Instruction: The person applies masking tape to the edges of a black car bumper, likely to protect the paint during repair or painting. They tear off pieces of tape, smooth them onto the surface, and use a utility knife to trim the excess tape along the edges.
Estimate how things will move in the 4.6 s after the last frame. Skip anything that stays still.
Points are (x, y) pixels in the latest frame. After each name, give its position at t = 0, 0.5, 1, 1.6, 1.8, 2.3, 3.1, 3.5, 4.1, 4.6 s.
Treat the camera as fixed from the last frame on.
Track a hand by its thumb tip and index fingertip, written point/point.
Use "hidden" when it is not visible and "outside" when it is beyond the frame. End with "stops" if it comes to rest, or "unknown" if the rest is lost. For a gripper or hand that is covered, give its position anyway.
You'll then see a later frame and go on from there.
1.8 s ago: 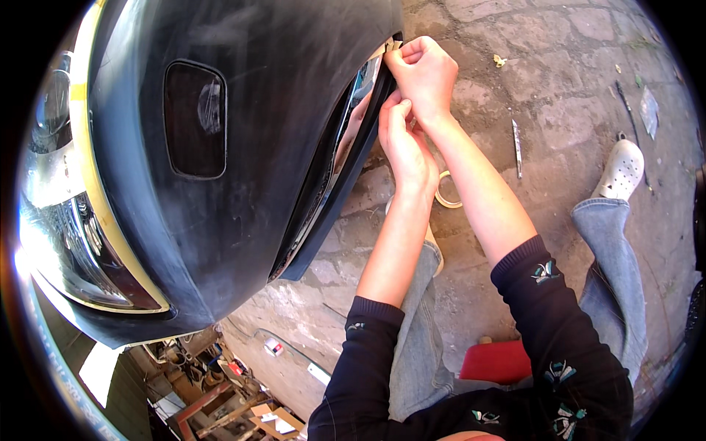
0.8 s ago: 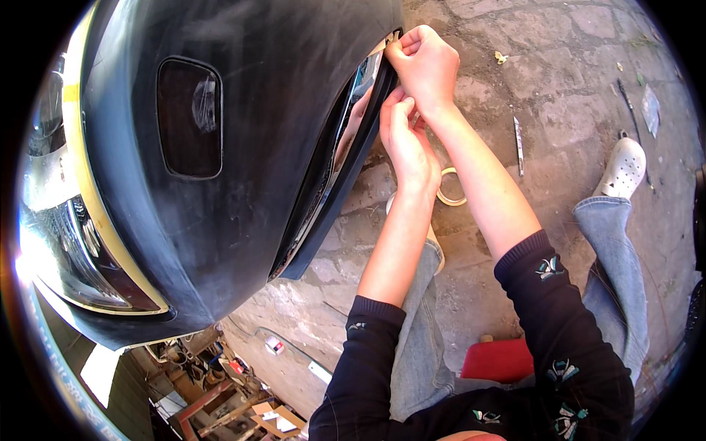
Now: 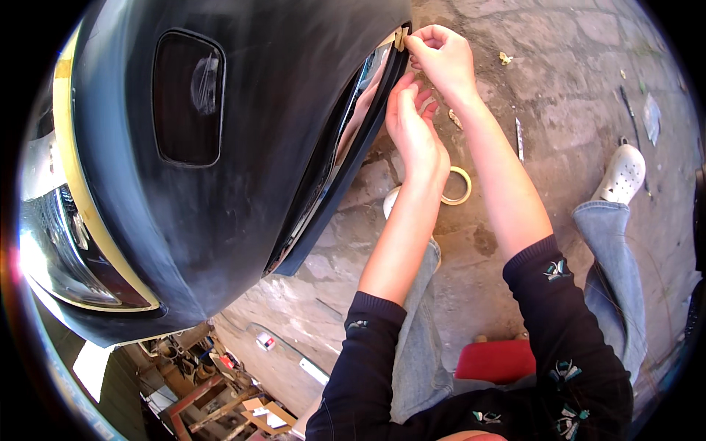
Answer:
left hand: (408, 84)/(413, 72) (411, 57)/(416, 59) (413, 52)/(396, 52) (406, 49)/(400, 53) (409, 48)/(403, 52) (412, 49)/(402, 52) (411, 45)/(406, 54) (412, 53)/(401, 50) (419, 78)/(393, 63) (426, 77)/(400, 58)
right hand: (408, 38)/(410, 42) (409, 38)/(412, 39) (408, 39)/(412, 40) (409, 27)/(410, 36) (408, 30)/(411, 37) (409, 28)/(414, 35) (407, 28)/(410, 34) (405, 29)/(407, 32) (403, 31)/(403, 33) (406, 26)/(400, 29)

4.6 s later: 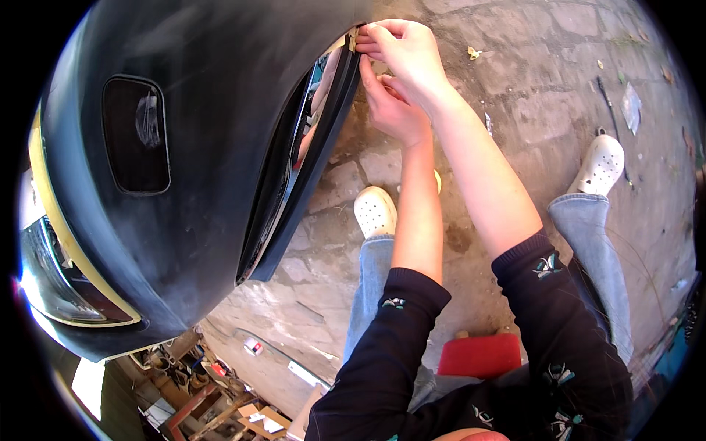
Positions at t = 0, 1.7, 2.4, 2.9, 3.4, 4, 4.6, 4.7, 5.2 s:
slim silver utility knife: (488, 123) (488, 123) (488, 123) (486, 137) (484, 138) (489, 128) (547, 247) (567, 329) outside
left hand: (388, 76)/(360, 59) (362, 51)/(349, 32) (358, 52)/(349, 33) (383, 68)/(379, 52) (464, 110)/(465, 110) (491, 115)/(496, 120) (512, 134)/(536, 149) (549, 179)/(568, 182) (588, 419)/(633, 355)
right hand: (364, 26)/(360, 29) (395, 72)/(383, 63) (448, 94)/(452, 89) (482, 148)/(489, 147) (481, 148)/(489, 149) (482, 132)/(479, 135) (521, 211)/(504, 217) (536, 253)/(521, 257) (565, 372)/(534, 368)

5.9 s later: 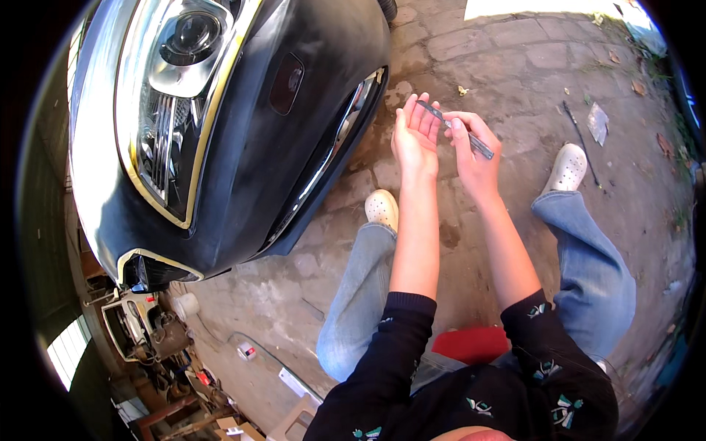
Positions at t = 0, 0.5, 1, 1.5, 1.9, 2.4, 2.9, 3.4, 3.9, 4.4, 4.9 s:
slim silver utility knife: (455, 129) (404, 90) (400, 86) (398, 86) (397, 84) (412, 89) (408, 100) (405, 102) stops
left hand: (398, 106)/(414, 96) (377, 96)/(389, 101) (378, 96)/(388, 88) (377, 98)/(386, 81) (375, 99)/(384, 82) (365, 98)/(366, 100) (358, 114)/(360, 107) (365, 119)/(368, 110) (362, 123)/(365, 114) stops
right hand: (450, 125)/(446, 119) (401, 90)/(399, 83) (396, 87)/(397, 80) (394, 85)/(395, 83) (390, 84)/(393, 81) (405, 97)/(408, 88) (394, 112)/(397, 96) (388, 111)/(393, 94) stops

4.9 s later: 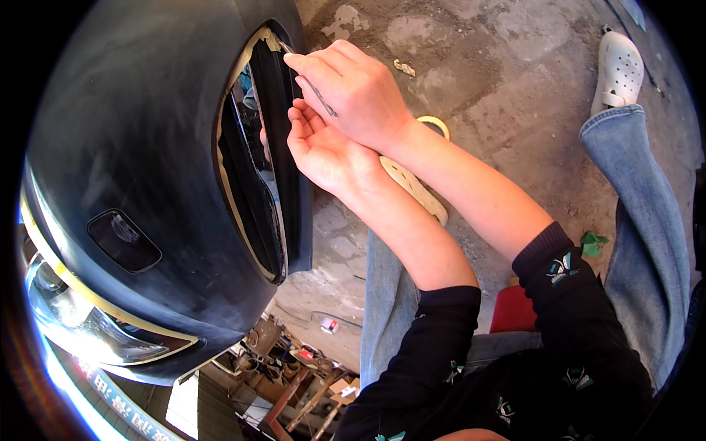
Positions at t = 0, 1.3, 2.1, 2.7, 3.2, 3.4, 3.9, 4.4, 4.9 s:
slim silver utility knife: (309, 82) (309, 84) (316, 95) (315, 96) (314, 94) (310, 91) (518, 78) (583, 45) (586, 55)
left hand: (294, 117)/(293, 108) (299, 119)/(295, 99) (302, 122)/(301, 112) (302, 122)/(300, 114) (306, 123)/(303, 115) (309, 122)/(308, 112) (419, 146)/(410, 147) (442, 172)/(434, 175) (397, 116)/(395, 127)
right hand: (308, 86)/(298, 63) (308, 81)/(295, 63) (317, 96)/(305, 80) (313, 95)/(302, 77) (314, 93)/(301, 77) (314, 94)/(298, 77) (503, 92)/(502, 70) (541, 67)/(560, 49) (554, 63)/(569, 49)

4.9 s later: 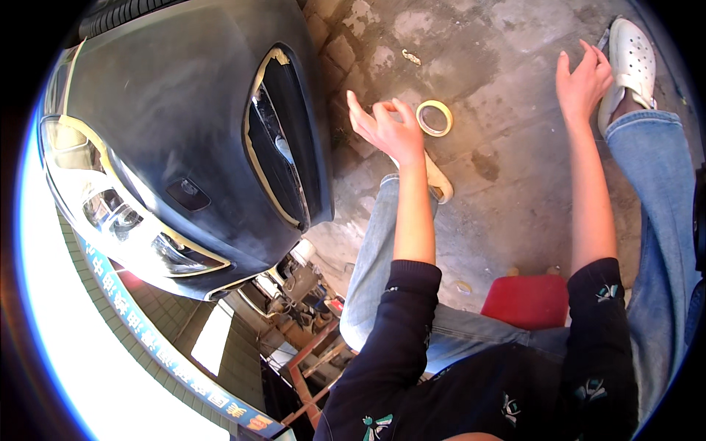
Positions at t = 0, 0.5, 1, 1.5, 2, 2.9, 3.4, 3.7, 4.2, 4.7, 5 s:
roll of yellow masking tape: (434, 118) (434, 118) (434, 118) (434, 117) (415, 159) (405, 267) (398, 318) (405, 333) (410, 314) (399, 319) (409, 319)
left hand: (394, 103)/(393, 112) (331, 73)/(311, 78) (358, 82)/(347, 79) (436, 138)/(437, 129) (404, 166)/(410, 158) (392, 258)/(403, 246) (378, 285)/(368, 276) (393, 312)/(409, 310) (413, 305)/(418, 301) (418, 309)/(414, 303) (417, 310)/(412, 300)
right hand: (563, 53)/(581, 40) (557, 48)/(572, 35) (550, 50)/(560, 37) (508, 66)/(507, 51) (449, 100)/(447, 101) (405, 323)/(394, 316) (419, 308)/(408, 294) (433, 284)/(423, 269) (430, 288)/(427, 277) (424, 301)/(420, 288) (426, 294)/(431, 286)

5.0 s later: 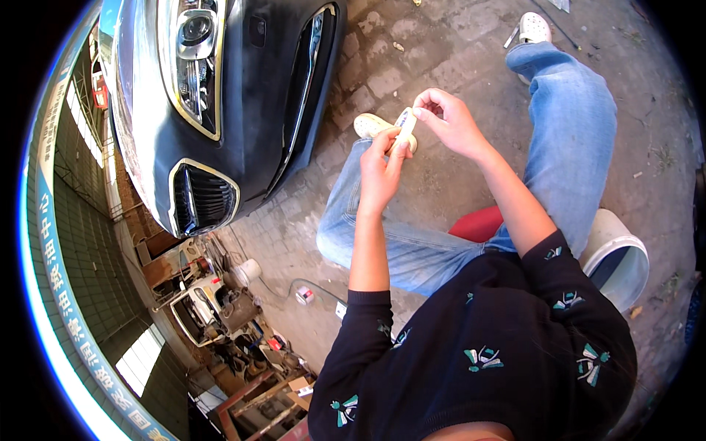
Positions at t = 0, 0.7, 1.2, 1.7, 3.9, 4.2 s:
roll of yellow masking tape: (402, 130) (393, 137) (410, 147) (418, 157) (345, 55) (351, 81)
left hand: (405, 143)/(401, 132) (403, 131)/(402, 121) (403, 128)/(405, 127) (401, 134)/(403, 136) (345, 65)/(340, 59) (345, 86)/(351, 84)
right hand: (414, 112)/(417, 111) (411, 120)/(413, 117) (413, 120)/(409, 116) (411, 128)/(409, 127) (343, 26)/(345, 25) outside

